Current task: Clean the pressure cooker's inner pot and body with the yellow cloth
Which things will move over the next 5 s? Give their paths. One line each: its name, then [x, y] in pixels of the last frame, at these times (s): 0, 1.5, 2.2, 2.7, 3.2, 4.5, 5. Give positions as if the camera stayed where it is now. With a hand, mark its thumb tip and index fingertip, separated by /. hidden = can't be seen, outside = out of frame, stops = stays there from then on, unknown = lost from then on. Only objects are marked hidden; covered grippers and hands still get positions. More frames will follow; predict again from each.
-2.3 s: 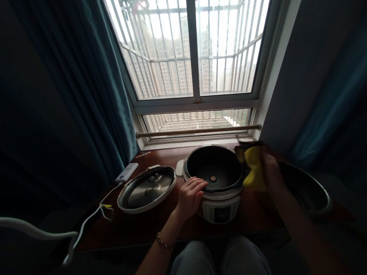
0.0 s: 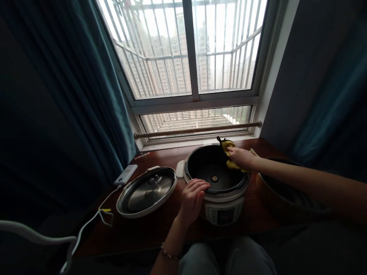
yellow cloth: [231, 154] [197, 186] [194, 167] [192, 155] [206, 154] [221, 186] [202, 155]
left hand: [203, 192]/[212, 188] [210, 191]/[209, 191] [194, 163]/[190, 153] [204, 153]/[201, 150] [212, 146]/[211, 147] [219, 187]/[225, 195] [210, 168]/[208, 165]
right hand: [233, 155]/[229, 155] [232, 180]/[237, 192] stops

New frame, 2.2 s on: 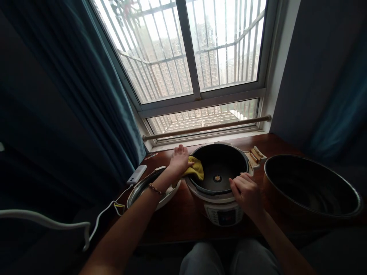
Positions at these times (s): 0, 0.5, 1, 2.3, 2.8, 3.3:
yellow cloth: [194, 167] [192, 155] [207, 153] [220, 187] [202, 154] hidden
left hand: [194, 163]/[190, 154] [204, 152]/[201, 150] [213, 145]/[212, 146] [217, 188]/[224, 196] [211, 168]/[209, 165] unknown

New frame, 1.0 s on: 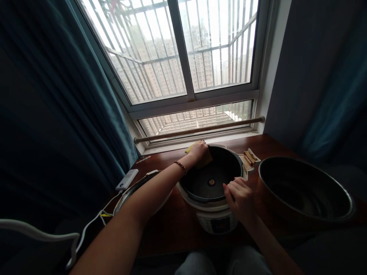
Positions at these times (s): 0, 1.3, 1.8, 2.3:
yellow cloth: [201, 157] [213, 194] [196, 159] hidden
left hand: [207, 148]/[207, 149] [211, 195]/[217, 204] [204, 173]/[203, 169] unknown

